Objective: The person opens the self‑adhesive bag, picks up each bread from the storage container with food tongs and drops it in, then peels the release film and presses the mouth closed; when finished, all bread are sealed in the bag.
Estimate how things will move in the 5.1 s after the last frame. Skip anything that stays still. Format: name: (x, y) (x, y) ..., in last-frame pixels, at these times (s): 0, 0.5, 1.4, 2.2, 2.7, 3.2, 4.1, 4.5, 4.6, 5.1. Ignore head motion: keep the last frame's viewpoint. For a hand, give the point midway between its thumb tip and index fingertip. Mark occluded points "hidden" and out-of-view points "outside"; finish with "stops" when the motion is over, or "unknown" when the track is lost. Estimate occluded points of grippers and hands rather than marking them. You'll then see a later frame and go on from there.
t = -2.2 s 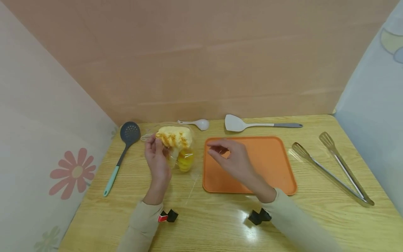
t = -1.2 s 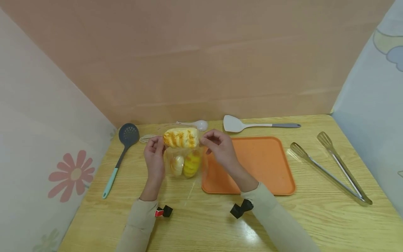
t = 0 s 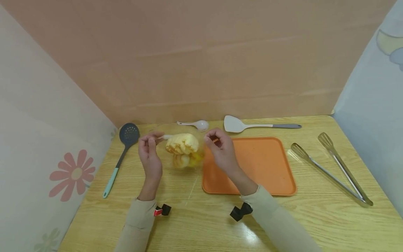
clear self-adhesive bag of bread: (184, 150) (180, 157) (182, 159) (186, 163) (189, 168) (189, 169) (185, 161) stops
left hand: (154, 138) (147, 141) (150, 143) (184, 145) (198, 144) (194, 144) (175, 138) (139, 130) (138, 131) (154, 139)
right hand: (206, 141) (200, 149) (199, 147) (195, 147) (194, 148) (193, 150) (194, 148) (198, 144) stops

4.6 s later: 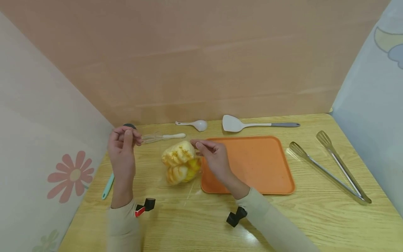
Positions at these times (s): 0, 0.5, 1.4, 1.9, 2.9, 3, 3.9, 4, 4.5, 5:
thin release film strip: (156, 138) (153, 139) (117, 136) hidden hidden hidden hidden hidden hidden hidden
left hand: (135, 131) (152, 139) (108, 137) (108, 143) (127, 153) (128, 151) (146, 139) (153, 140) (166, 138) (160, 139)

